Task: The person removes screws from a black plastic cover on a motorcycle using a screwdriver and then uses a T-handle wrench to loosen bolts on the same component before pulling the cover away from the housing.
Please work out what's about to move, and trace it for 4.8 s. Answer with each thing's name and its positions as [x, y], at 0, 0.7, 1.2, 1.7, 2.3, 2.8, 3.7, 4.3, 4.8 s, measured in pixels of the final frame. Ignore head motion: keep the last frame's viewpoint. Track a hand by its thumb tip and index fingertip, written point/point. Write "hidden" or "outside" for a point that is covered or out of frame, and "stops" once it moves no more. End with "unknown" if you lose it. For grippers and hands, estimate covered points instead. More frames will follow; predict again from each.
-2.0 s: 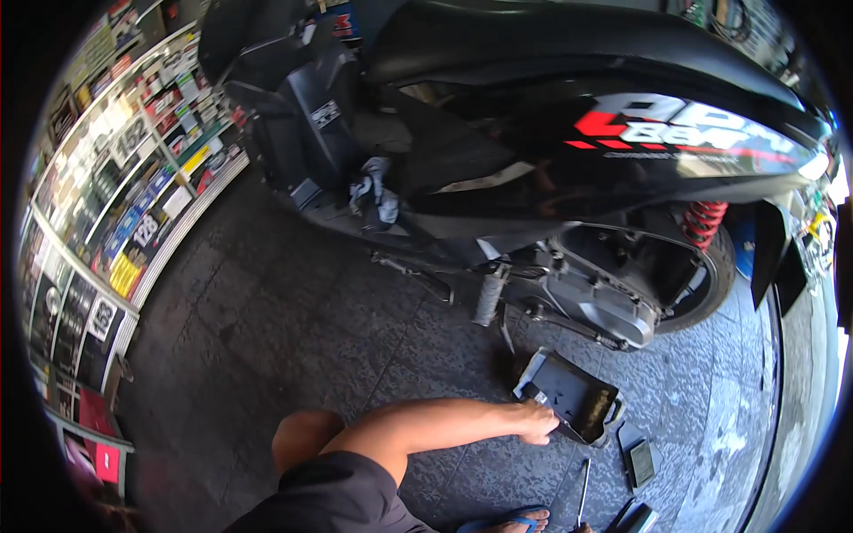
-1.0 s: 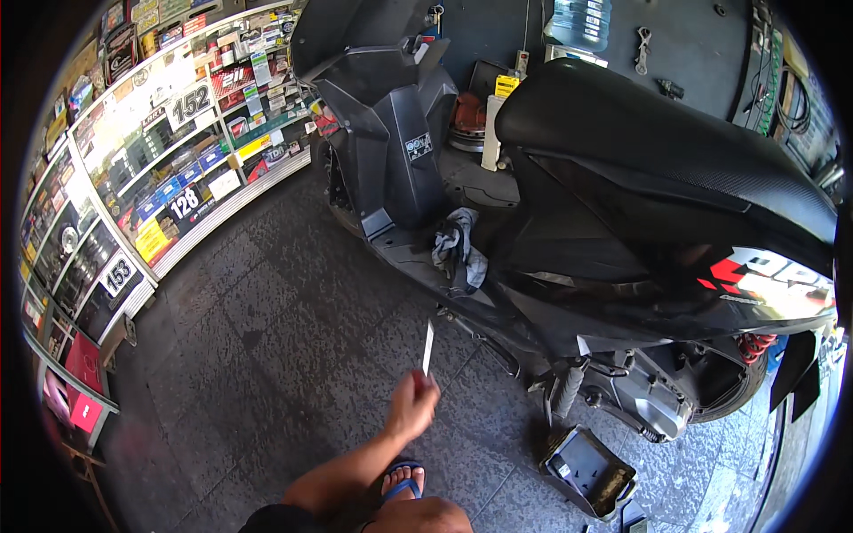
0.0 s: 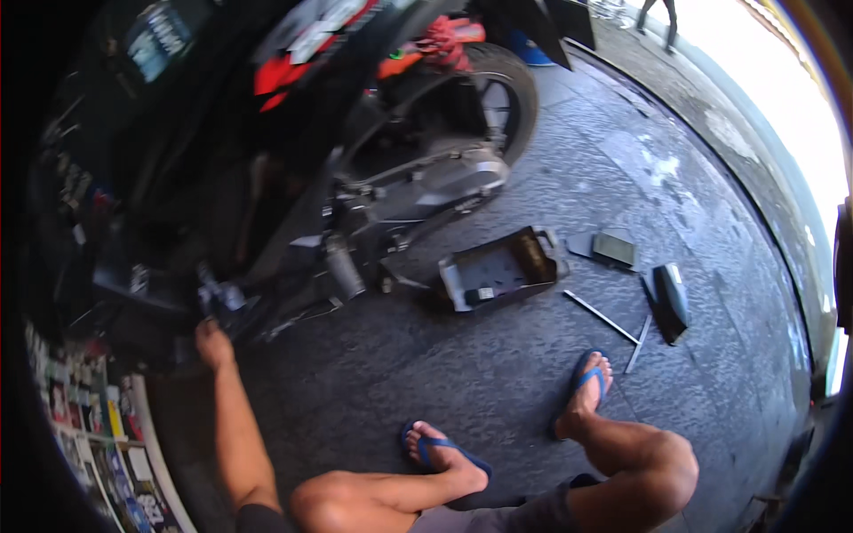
metal T-handle wrench: [610, 324] [610, 324] [609, 321] [612, 336] [603, 360] [535, 298] [519, 264] [503, 268] [496, 270]
dark sheet with tan edge: hidden [250, 306] [217, 292] [215, 287] [222, 286] [240, 298] stops
left hand: [216, 315]/[216, 317] [265, 306]/[248, 295] [220, 311]/[223, 316] [213, 309]/[217, 308] [226, 306]/[220, 309] [243, 313]/[228, 304] [598, 319]/[584, 296] [464, 311]/[491, 325] [519, 294]/[528, 318]
right hand: [463, 476]/[462, 471] [614, 403]/[612, 407] [629, 348]/[633, 333] [622, 359]/[624, 356] [608, 395]/[599, 400] [536, 325]/[518, 329] [503, 316]/[496, 314] [520, 327]/[519, 311] [538, 349]/[542, 324]

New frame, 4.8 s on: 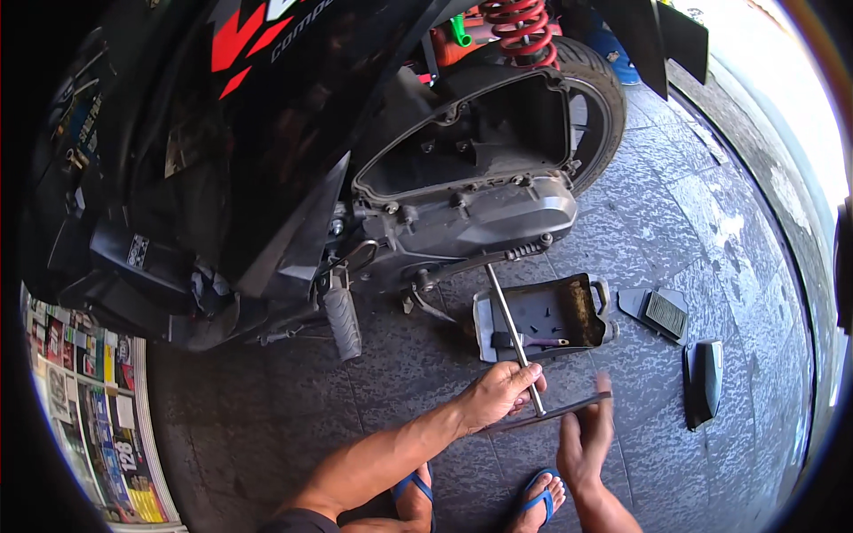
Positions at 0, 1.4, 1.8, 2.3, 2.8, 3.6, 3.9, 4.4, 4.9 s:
metal T-handle wrench: [518, 349] [520, 351] [516, 351] [505, 355] [591, 336] [607, 313] [598, 308] [604, 319] [601, 315]
left hand: [541, 364]/[545, 391] [527, 324]/[524, 337] [493, 299]/[519, 324] [491, 290]/[510, 313] [589, 293]/[592, 322] [691, 372]/[674, 332] [581, 325]/[609, 329] [620, 326]/[623, 346] [608, 318]/[613, 342]
right hand: [548, 424]/[559, 396] [509, 461]/[510, 458] [507, 459]/[510, 456] [507, 456]/[508, 452] [554, 427]/[565, 412] [624, 346]/[617, 343] [616, 349]/[620, 345] [620, 388]/[625, 364] [611, 406]/[614, 372]

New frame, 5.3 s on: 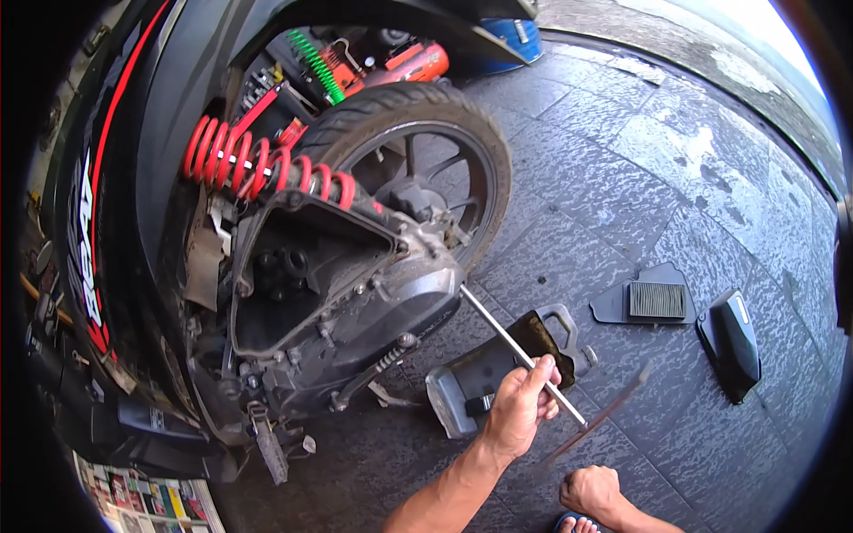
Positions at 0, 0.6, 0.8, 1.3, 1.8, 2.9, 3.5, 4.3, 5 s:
metal T-handle wrench: [536, 370] [534, 372] [530, 376] [532, 372] [534, 367] [526, 361] [543, 348] [530, 359] [529, 365]
left hand: [546, 356]/[559, 380] [527, 340]/[536, 355] [504, 337]/[527, 356] [499, 333]/[520, 342] [495, 331]/[516, 337] [485, 306]/[515, 329] [694, 396]/[659, 379] [550, 365]/[567, 386] [536, 343]/[547, 366]
right hand: [567, 484]/[570, 486] [540, 500]/[540, 493] [540, 499]/[541, 492] [539, 493]/[543, 486] [544, 488]/[548, 482] [576, 449]/[584, 416] [556, 407]/[548, 394] [579, 448]/[571, 415] [573, 446]/[574, 424]

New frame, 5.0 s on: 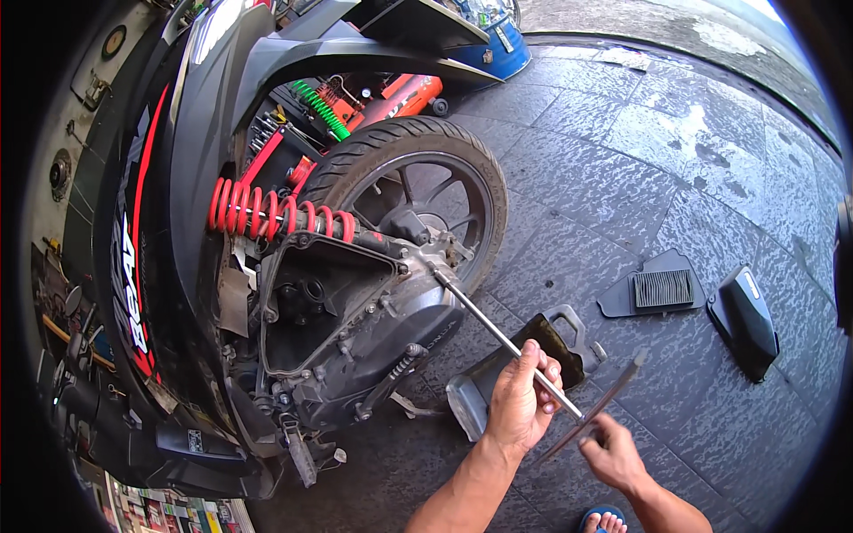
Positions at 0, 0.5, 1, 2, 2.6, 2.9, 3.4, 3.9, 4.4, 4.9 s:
metal T-handle wrench: [528, 365] [528, 361] [525, 363] [527, 361] [517, 367] [498, 391] [473, 391] [469, 393] [481, 386] [481, 386]
left hand: [532, 344]/[545, 365] [519, 333]/[538, 361] [515, 325]/[530, 355] [551, 343]/[557, 373] [501, 327]/[517, 343] [468, 356]/[499, 373] [443, 353]/[471, 369] [625, 437]/[608, 434] [514, 397]/[550, 409] [519, 408]/[525, 424]
right hand: [586, 442]/[588, 420] [586, 439]/[589, 398] [579, 453]/[583, 409] [584, 450]/[580, 425] [554, 493]/[559, 486] [548, 492]/[554, 486] [501, 450]/[494, 439] [493, 459]/[501, 450] [526, 448]/[525, 432] [589, 489]/[601, 488]

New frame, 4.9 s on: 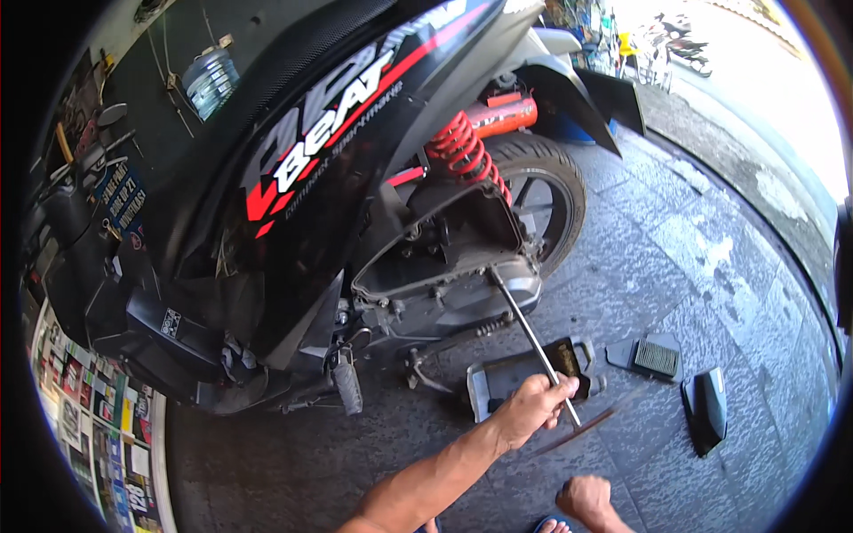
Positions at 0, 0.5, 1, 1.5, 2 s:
metal T-handle wrench: [545, 361] [535, 363] [529, 366] [528, 370] [500, 390]
left hand: [570, 384]/[568, 399] [568, 363]/[559, 373] [528, 340]/[538, 361] [512, 333]/[531, 353] [482, 350]/[504, 375]
right hand: [557, 492]/[564, 495] [533, 520]/[540, 518] [534, 512]/[541, 513] [531, 511]/[539, 511] [526, 498]/[528, 494]

